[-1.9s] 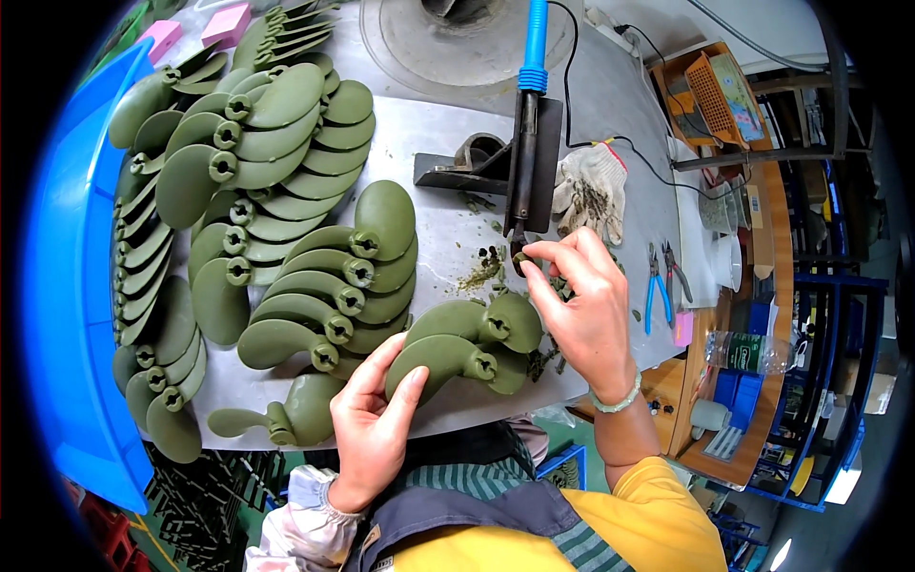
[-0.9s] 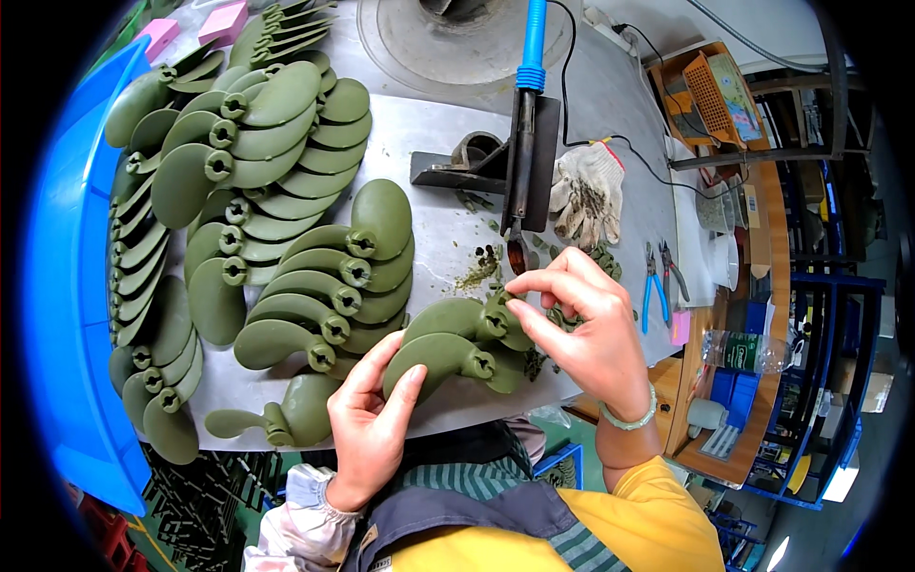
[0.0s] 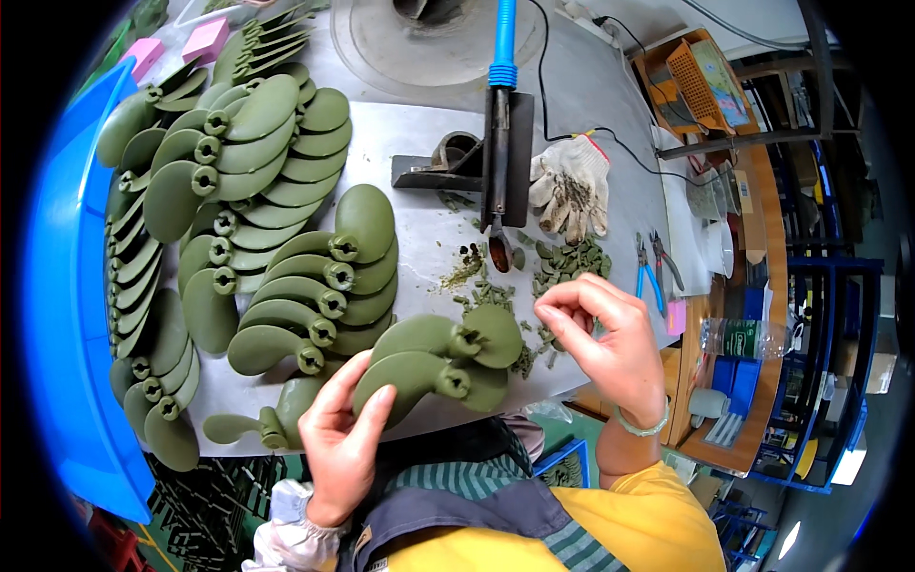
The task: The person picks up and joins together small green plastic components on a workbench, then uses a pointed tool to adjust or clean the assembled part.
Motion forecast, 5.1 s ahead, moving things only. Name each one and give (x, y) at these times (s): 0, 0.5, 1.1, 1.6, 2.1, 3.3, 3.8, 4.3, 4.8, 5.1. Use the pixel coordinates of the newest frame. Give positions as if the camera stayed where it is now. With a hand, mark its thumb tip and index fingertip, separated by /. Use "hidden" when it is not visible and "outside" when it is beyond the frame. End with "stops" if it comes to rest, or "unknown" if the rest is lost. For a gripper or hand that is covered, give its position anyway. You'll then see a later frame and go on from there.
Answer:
pair of green propellers: (448, 362) (418, 404) hidden hidden (429, 379) (428, 341) (428, 335) stops
small green plastic piece: hidden hidden hidden (504, 321) (515, 318) (515, 260) (503, 254) stops
left hand: (389, 395)/(373, 351) (353, 439)/(335, 395) unknown
right hand: (545, 319)/(548, 308) (496, 328)/(501, 309) (502, 335)/(500, 321) (508, 329)/(515, 318) (525, 329)/(520, 311) (525, 275)/(527, 254) (517, 266)/(519, 248) (513, 268)/(520, 254) stops

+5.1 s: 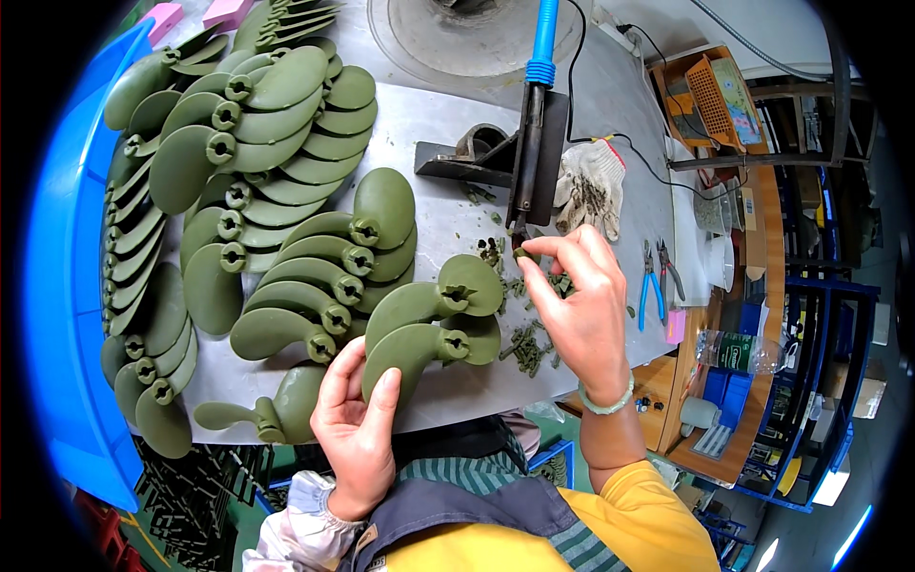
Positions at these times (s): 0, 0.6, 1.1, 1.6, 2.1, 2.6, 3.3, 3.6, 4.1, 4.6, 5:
pair of green propellers: (443, 323) (443, 323) (442, 324) (447, 405) (374, 483) (289, 470) (274, 445) (278, 423) (275, 406) (275, 421) (275, 421)
single green propeller: (270, 415) (270, 415) (270, 415) (270, 415) (270, 415) (270, 415) (270, 415) (263, 378) (282, 366) (279, 373) (279, 373)
small green plastic piece: (519, 253) (466, 330) (462, 332) hidden hidden hidden hidden hidden hidden hidden hidden
right hand: (531, 268)/(536, 255) (484, 346)/(480, 321) (478, 346)/(476, 322) (559, 333)/(556, 330) (484, 509)/(438, 427) (374, 508)/(349, 439) (342, 455)/(328, 435) (345, 423)/(334, 410) (332, 431)/(328, 405) (349, 365)/(362, 318) (349, 367)/(364, 319)

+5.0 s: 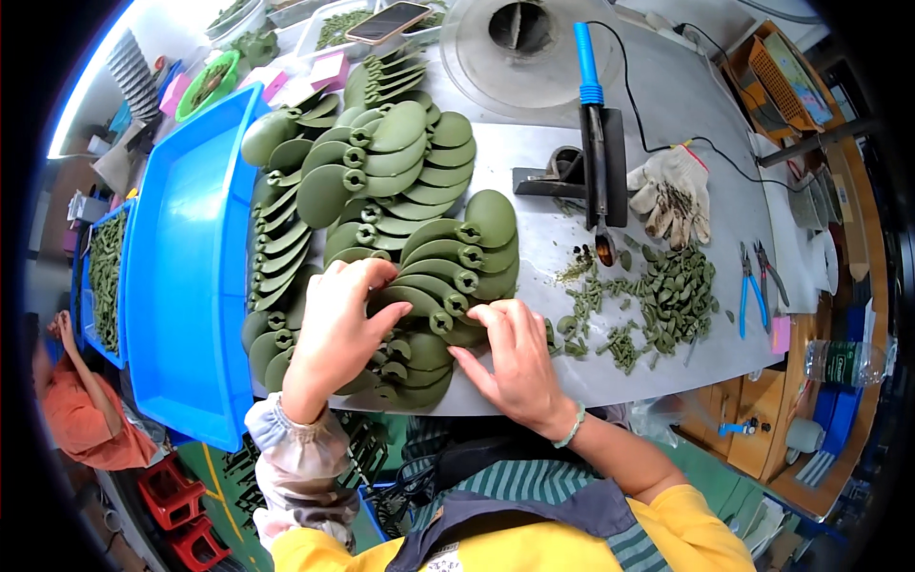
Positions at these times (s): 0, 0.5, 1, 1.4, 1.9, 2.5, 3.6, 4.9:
stack of three green propellers: (449, 302) (450, 288) (446, 289) (423, 333) (521, 369) (559, 370) (564, 348) (564, 346)
small green plastic piece: hidden hidden (653, 340) (645, 340) (659, 335) (636, 280) (609, 253) (587, 299)
left hand: (404, 308)/(393, 271) (395, 297)/(391, 270) (372, 294)/(370, 260) (345, 349)/(336, 305) (458, 397)/(445, 357) (502, 394)/(494, 356) (510, 373)/(499, 331) (511, 373)/(500, 329)
right hand: (461, 353)/(475, 310) (490, 379)/(503, 353) (656, 351)/(662, 338) (647, 352)/(652, 337) (665, 346)/(666, 330) (641, 297)/(642, 275) (621, 265)/(625, 250) (597, 311)/(599, 291)

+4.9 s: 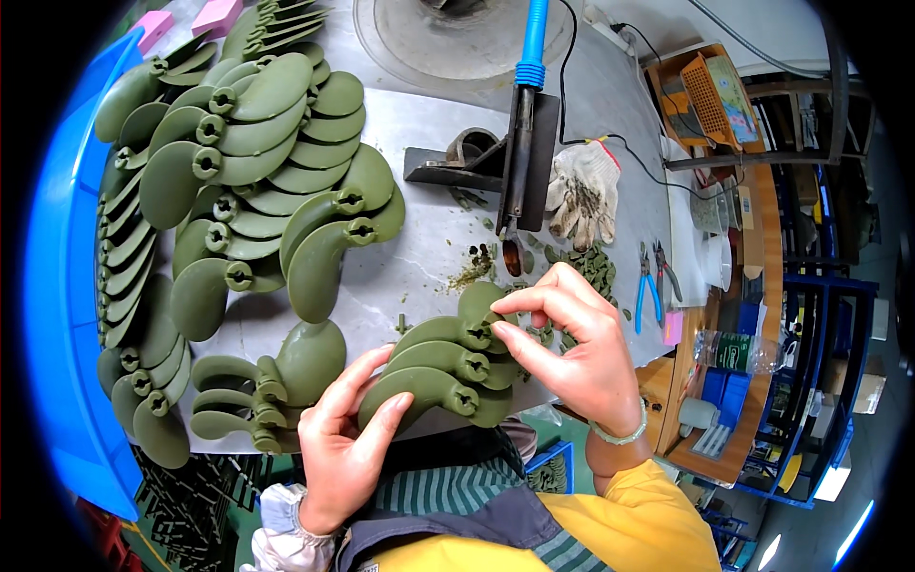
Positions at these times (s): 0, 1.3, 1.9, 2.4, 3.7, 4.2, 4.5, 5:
stack of three green propellers: (463, 366) (431, 402) (425, 392) (427, 382) (418, 374) (417, 369) (412, 365) (425, 367)
small green plastic piece: hidden (539, 313) (544, 309) (556, 312) (533, 293) (535, 292) (528, 309) (524, 270)
left hand: (406, 402)/(386, 349) (369, 435)/(348, 382) (363, 427)/(343, 374) (365, 421)/(344, 370) (369, 435)/(339, 375) (373, 436)/(336, 368) (372, 431)/(330, 371) (376, 432)/(336, 381)
right hand: (505, 331)/(508, 307) (544, 320)/(550, 311) (546, 322)/(545, 307) (560, 325)/(559, 306) (540, 307)/(547, 286) (543, 307)/(551, 286) (538, 321)/(545, 302) (535, 285)/(544, 269)

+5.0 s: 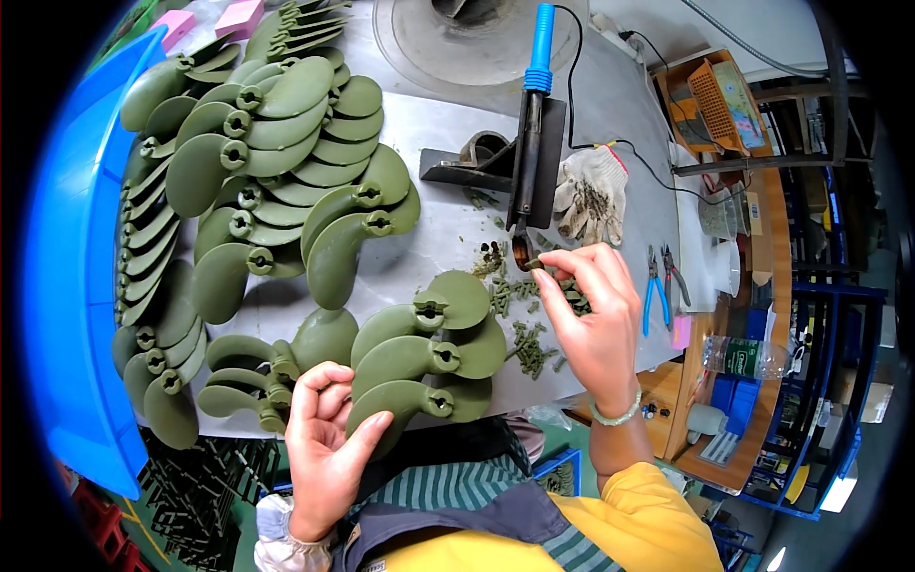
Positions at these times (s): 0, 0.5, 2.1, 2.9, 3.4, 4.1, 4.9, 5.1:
stack of three green propellers: (436, 356) (441, 341) (443, 334) (438, 335) (429, 351) (429, 437) (414, 456) (317, 429)
small green plastic piece: (533, 265) (525, 254) (525, 251) (467, 318) hidden hidden hidden hidden
left hand: (386, 418)/(349, 367) (389, 408)/(349, 354) (391, 400)/(352, 349) (396, 403)/(358, 350) (373, 419)/(329, 366) (354, 476)/(313, 431) (336, 496)/(291, 449) (276, 490)/(226, 433)
right hand: (544, 280)/(552, 264) (535, 268)/(541, 253) (533, 265)/(541, 252) (485, 331)/(489, 310) (551, 311)/(557, 304) (485, 398)/(463, 377) (489, 407)/(464, 402) (458, 367)/(449, 348)

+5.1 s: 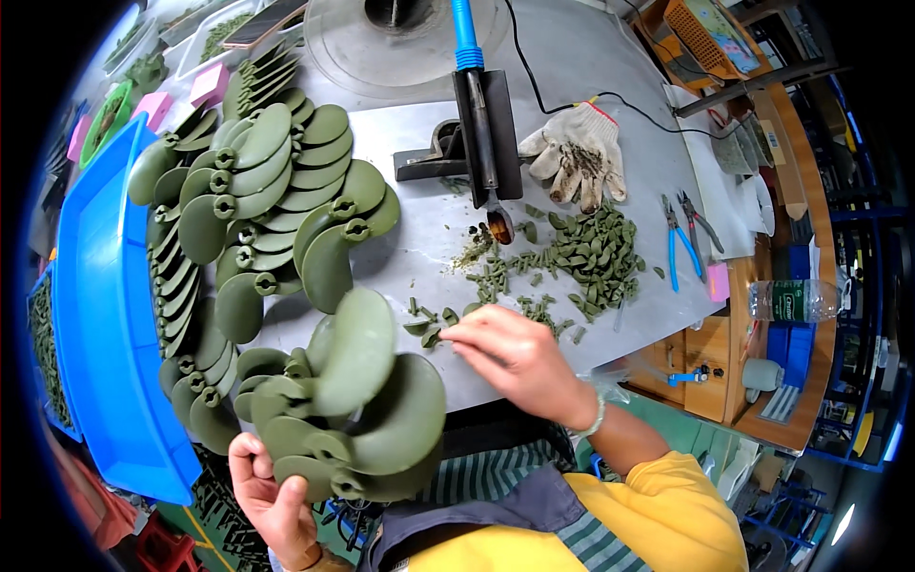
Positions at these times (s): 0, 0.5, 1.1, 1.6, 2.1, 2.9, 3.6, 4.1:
stack of three green propellers: (337, 422) (368, 383) (414, 322) (397, 340) (417, 395) (389, 346) (384, 316) (397, 301)
small green plastic piece: hidden hidden (560, 279) (517, 326) (491, 390) (468, 378) (531, 258) (506, 227)
left hand: (301, 478)/(259, 433) (326, 446)/(281, 407) (376, 398)/(331, 359) (370, 417)/(328, 381) (382, 455)/(352, 420) (372, 421)/(339, 394) (364, 395)/(333, 367) (374, 381)/(342, 352)
right hand: (463, 350)/(450, 333) (461, 347)/(455, 326) (568, 290)/(567, 272) (533, 333)/(525, 316) (506, 396)/(492, 384) (480, 381)/(465, 365) (539, 271)/(540, 251) (520, 237)/(520, 223)

